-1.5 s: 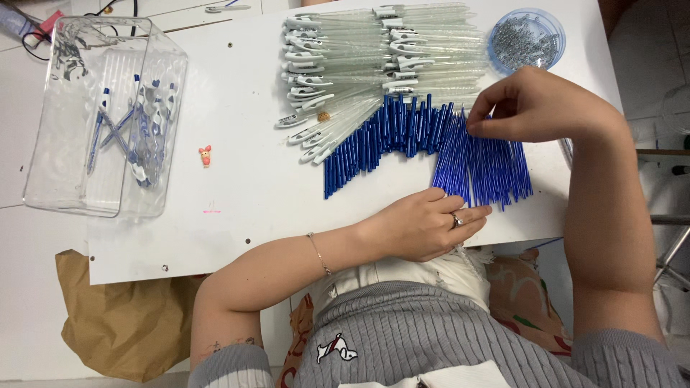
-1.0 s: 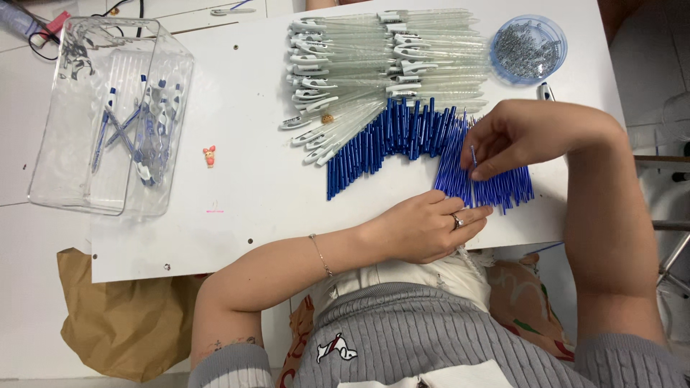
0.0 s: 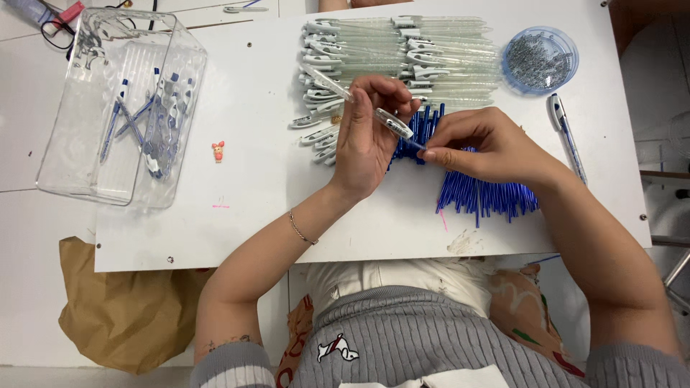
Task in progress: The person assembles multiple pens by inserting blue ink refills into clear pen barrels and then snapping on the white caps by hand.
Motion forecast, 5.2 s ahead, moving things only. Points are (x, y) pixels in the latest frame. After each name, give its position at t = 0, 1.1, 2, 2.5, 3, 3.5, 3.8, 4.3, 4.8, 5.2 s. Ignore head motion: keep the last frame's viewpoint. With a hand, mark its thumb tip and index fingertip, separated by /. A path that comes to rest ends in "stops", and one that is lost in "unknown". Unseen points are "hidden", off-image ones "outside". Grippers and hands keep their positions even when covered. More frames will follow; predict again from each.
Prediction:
clear pen barrel with white clip: (358, 100) (467, 105) (420, 86) (419, 99) (418, 98) (418, 101) (412, 113) (412, 114) (400, 105) (402, 109)
thin blue ink refill: (412, 142) (521, 47) (418, 95) (417, 102) (416, 102) (415, 104) (407, 116) (404, 115) (398, 105) (399, 109)
dark blue pen tube: hidden hidden hidden hidden hidden hidden (488, 84) (494, 87) (482, 93) (440, 107)
left hand: (354, 90)/(389, 90) (435, 146)/(461, 144) (413, 110)/(431, 100) (415, 112)/(433, 102) (414, 110)/(428, 110) (414, 110)/(427, 110) (422, 121)/(426, 112) (419, 117)/(422, 105) (400, 101)/(408, 101) (398, 98)/(410, 99)
right hand: (426, 156)/(422, 153) (524, 68)/(536, 40) (569, 54)/(546, 71) (488, 87)/(486, 91) (500, 86)/(497, 79) (463, 114)/(468, 117) (519, 65)/(510, 61) (524, 70)/(518, 68) (502, 87)/(499, 83) (460, 107)/(463, 100)

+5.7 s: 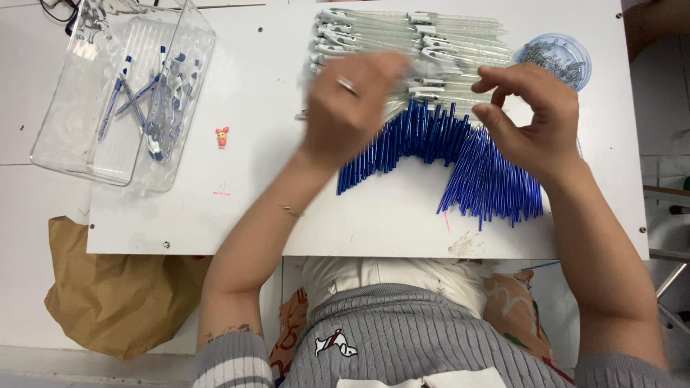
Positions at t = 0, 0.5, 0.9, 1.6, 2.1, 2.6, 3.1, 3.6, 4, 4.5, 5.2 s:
clear pen barrel with white clip: hidden (338, 108) (331, 107) (318, 104) (394, 128) (431, 132) (434, 135) (443, 140) (446, 142) (444, 141) (440, 134)
thin blue ink refill: hidden hidden hidden (448, 174) (449, 155) (447, 133) (452, 134) (458, 139) (458, 139) (458, 139) (456, 131)
left hand: (370, 63)/(402, 53) (139, 77)/(136, 61) (310, 104)/(308, 102) (262, 109)/(288, 108) (434, 146)/(433, 135) (445, 143)/(435, 161) (449, 147)/(440, 163) (452, 153)/(444, 167) (454, 154)/(445, 169) (452, 152)/(444, 168) (450, 143)/(445, 159)
right hand: (475, 102)/(480, 74) (479, 90)/(479, 93) (488, 103)/(490, 96) (487, 150)/(468, 144) (472, 125)/(465, 121) (556, 67)/(570, 55) (577, 43)/(573, 48) (535, 57)/(535, 47) (511, 80)/(505, 70) (506, 85)/(501, 75) (453, 135)/(451, 118)

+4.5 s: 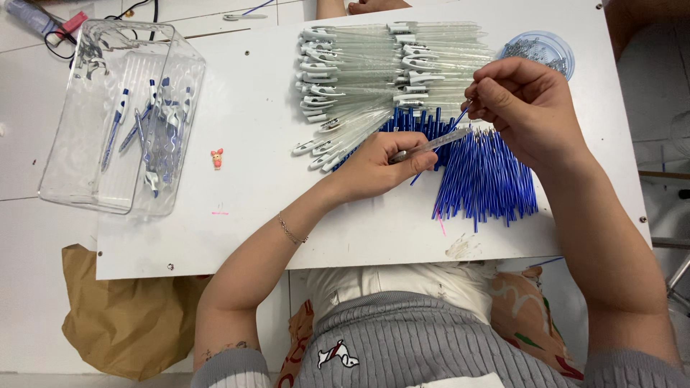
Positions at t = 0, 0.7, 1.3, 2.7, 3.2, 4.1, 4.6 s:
clear pen barrel with white clip: (427, 147) (422, 140) (341, 88) (419, 87) (405, 106) stops
thin blue ink refill: (441, 143) (438, 136) (402, 134) (414, 98) (400, 106) stops
dark blue pen tube: hidden hidden hidden hidden (524, 86) (505, 94) (501, 95)
left hand: (435, 156)/(429, 172) (431, 149)/(429, 164) (350, 93)/(396, 79) (408, 123)/(412, 96) (394, 106)/(400, 101) (390, 105)/(399, 105) (386, 102)/(395, 106)
right hand: (483, 87)/(477, 78) (436, 140)/(433, 123) (410, 152)/(404, 154) (447, 118)/(461, 130) (558, 63)/(546, 63) (538, 84)/(535, 79) (525, 89)/(522, 84)

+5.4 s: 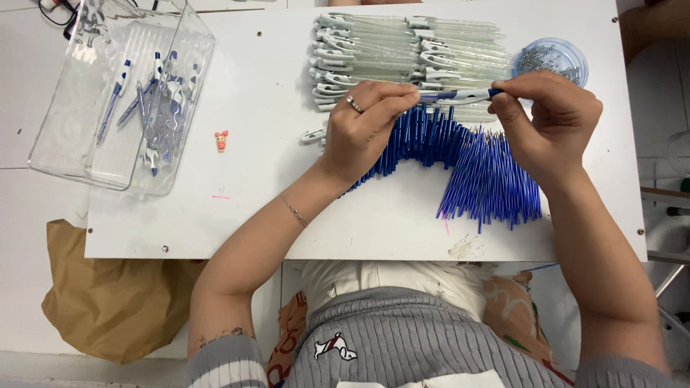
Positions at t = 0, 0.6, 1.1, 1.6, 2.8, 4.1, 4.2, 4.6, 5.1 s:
clear pen barrel with white clip: (433, 98) (430, 100) (382, 18) hidden (138, 77) stops
clear pen barrel with white clip: hidden hidden hidden (343, 121) (342, 120) (431, 117) (431, 116) (431, 117) (435, 120)
thin blue ink refill: hidden hidden hidden hidden (495, 142) (440, 111) stops
left hand: (405, 98)/(416, 96) (404, 98)/(416, 98) (308, 42)/(345, 15) (135, 101)/(140, 88) (293, 133)/(304, 130) (430, 131)/(423, 140) stops
right hand: (495, 93)/(499, 88) (491, 94)/(495, 96) (476, 99)/(472, 94) (454, 123)/(441, 116) (510, 115)/(514, 134) (560, 57)/(557, 55) (563, 59)/(556, 62) (582, 36)/(581, 26) (569, 51)/(574, 54)

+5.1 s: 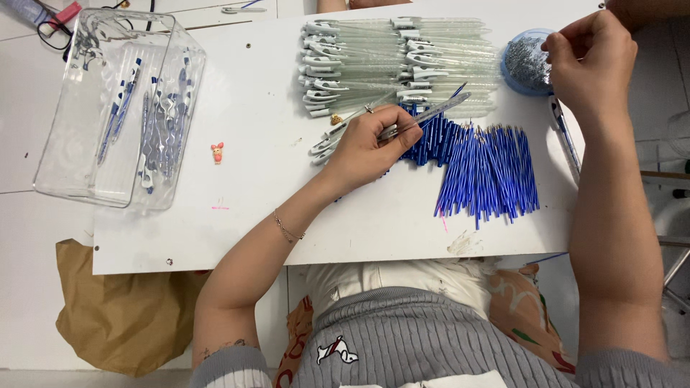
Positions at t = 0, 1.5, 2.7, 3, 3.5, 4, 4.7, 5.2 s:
clear pen barrel with white clip: (422, 117) hidden (444, 113) (421, 98) (413, 86) (416, 111) (412, 119) (415, 117)
thin blue ink refill: (429, 112) (442, 110) (467, 94) (419, 107) (410, 102) (412, 116) stops
dark blue pen tube: hidden hidden hidden hidden hidden (478, 91) (512, 86) (500, 95)
left hand: (418, 131)/(414, 137) (386, 99)/(411, 112) (414, 145)/(439, 124) (412, 130)/(408, 117) (409, 123)/(416, 100) (414, 128)/(415, 109) (411, 122)/(409, 119) (409, 119)/(410, 115)
right hand: (556, 38)/(561, 41) (437, 114)/(434, 112) (483, 78)/(466, 83) (477, 98)/(487, 108) (442, 115)/(455, 123) (475, 80)/(475, 92) (514, 85)/(514, 76) (490, 101)/(499, 91)

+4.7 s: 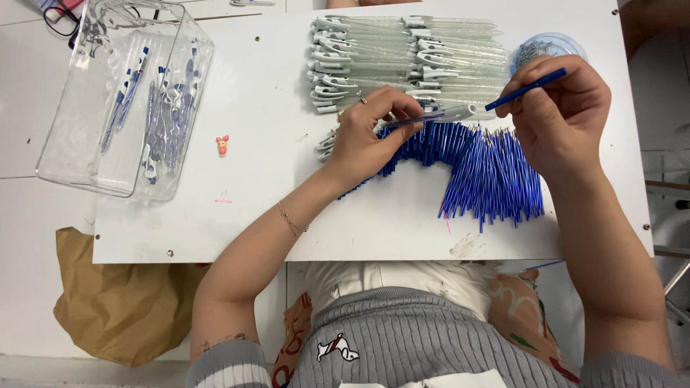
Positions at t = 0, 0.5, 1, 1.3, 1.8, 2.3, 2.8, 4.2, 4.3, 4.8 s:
clear pen barrel with white clip: (423, 119) (426, 117) (424, 109) (427, 109) (424, 109) (425, 101) hidden hidden hidden hidden
thin blue ink refill: (415, 120) (418, 118) (416, 109) (420, 109) (418, 108) (418, 101) hidden hidden hidden hidden
dark blue pen tube: (525, 89) (512, 99) (487, 97) (457, 105) (453, 106) (455, 98) hidden hidden hidden hidden
clear pen barrel with white clip: hidden hidden hidden hidden hidden hidden (358, 130) (365, 125) (369, 124) (392, 123)
thin blue ink refill: hidden hidden hidden hidden hidden hidden hidden (452, 173) (452, 173) (450, 151)
left hand: (421, 122)/(419, 119) (419, 119)/(421, 115) (417, 113)/(414, 108) (414, 111)/(416, 106) (408, 108)/(416, 103) (404, 97)/(411, 92) (99, 32)/(95, 4) (314, 117)/(347, 104) (320, 119)/(351, 109) (423, 128)/(413, 123)
right hand: (527, 89)/(527, 80) (502, 104)/(511, 95) (516, 88)/(509, 89) (493, 100)/(492, 102) (488, 97)/(488, 102) (492, 93)/(491, 90) (454, 115)/(448, 107) (478, 135)/(466, 131) (479, 133)/(467, 132) (479, 104)/(470, 103)

